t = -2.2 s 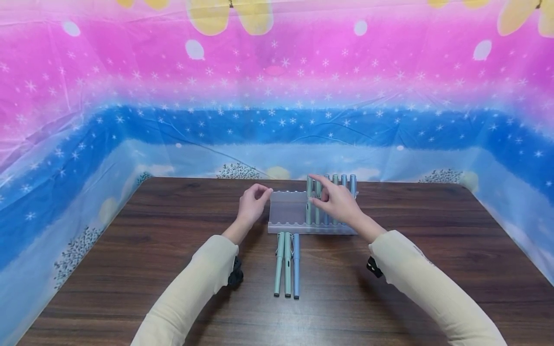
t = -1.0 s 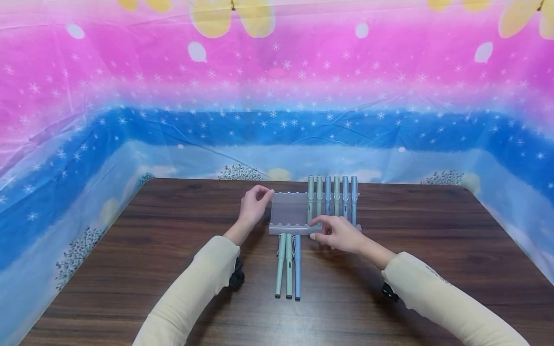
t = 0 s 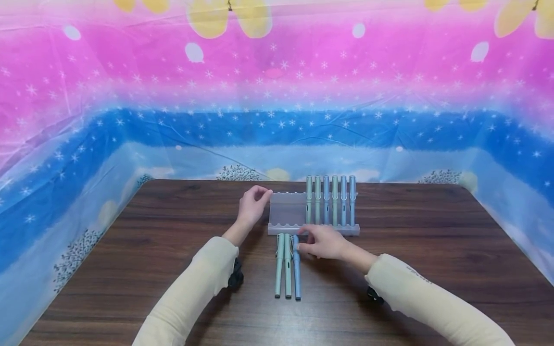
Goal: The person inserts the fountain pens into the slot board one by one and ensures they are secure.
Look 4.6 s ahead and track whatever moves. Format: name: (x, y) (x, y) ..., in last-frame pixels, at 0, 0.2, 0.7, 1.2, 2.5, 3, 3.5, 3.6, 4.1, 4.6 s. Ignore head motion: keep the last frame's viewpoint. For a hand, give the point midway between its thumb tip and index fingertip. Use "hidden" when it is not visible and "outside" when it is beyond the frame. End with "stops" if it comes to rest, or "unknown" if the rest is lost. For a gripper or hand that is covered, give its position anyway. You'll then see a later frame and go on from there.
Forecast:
blue fountain pen: (297, 267) (300, 267) (313, 266) (318, 269) (312, 256) (311, 244) (310, 230) (308, 226) (306, 209) (306, 200)
right hand: (291, 237) (287, 238) (289, 240) (291, 243) (294, 227) (295, 215) (296, 203) (295, 200) (296, 187) (298, 178)

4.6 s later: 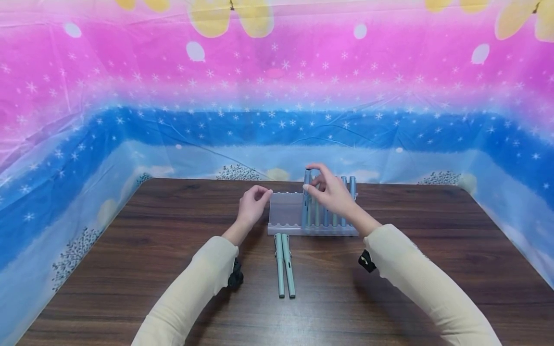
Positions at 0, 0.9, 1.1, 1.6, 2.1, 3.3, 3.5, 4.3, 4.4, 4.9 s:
right hand: (298, 178) (294, 183) (294, 184) (292, 186) (295, 186) (293, 184) (293, 184) (297, 185) (297, 188) (295, 205)

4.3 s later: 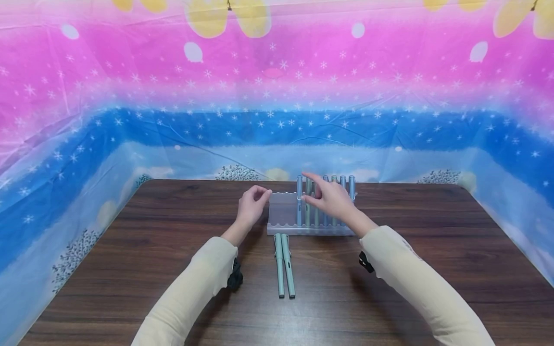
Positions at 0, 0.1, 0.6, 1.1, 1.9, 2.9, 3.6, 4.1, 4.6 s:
mint green fountain pen: (288, 266) (288, 266) (288, 266) (288, 266) (288, 266) (292, 267) (306, 271) (310, 265) (315, 265)
right hand: (296, 185) (296, 188) (294, 205) (293, 220) (285, 235) (283, 240) stops

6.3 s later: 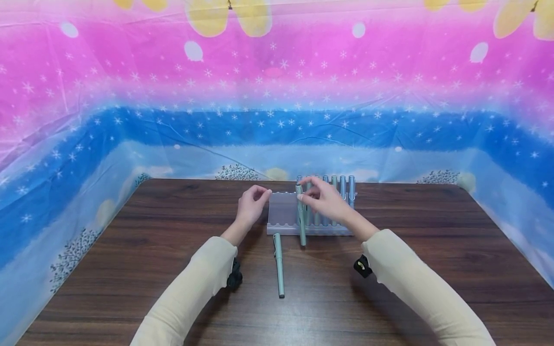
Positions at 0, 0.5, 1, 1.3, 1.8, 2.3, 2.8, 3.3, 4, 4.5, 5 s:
mint green fountain pen: (301, 215) (299, 203) (296, 196) (295, 200) stops
right hand: (292, 189) (291, 178) (290, 174) (288, 180) stops

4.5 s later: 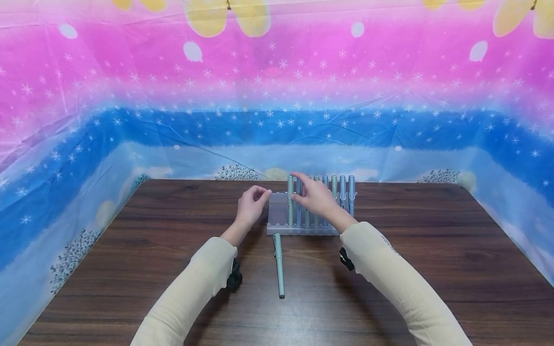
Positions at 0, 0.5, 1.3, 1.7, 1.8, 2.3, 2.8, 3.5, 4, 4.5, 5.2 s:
mint green fountain pen: (280, 266) (280, 266) (280, 266) (280, 266) (280, 266) (280, 266) (282, 266) (303, 264) (304, 264) (299, 250) (294, 227)
right hand: (285, 183) (286, 182) (284, 211) (282, 228) (281, 231) (274, 236) (271, 238) (277, 241) (278, 238) (281, 222) (284, 201)

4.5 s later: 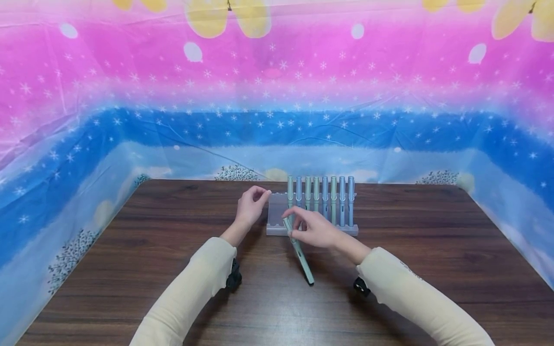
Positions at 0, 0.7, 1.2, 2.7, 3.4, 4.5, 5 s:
mint green fountain pen: (299, 251) (294, 227) (291, 213) (284, 203) stops
right hand: (280, 223) (284, 202) (284, 188) (276, 184) stops

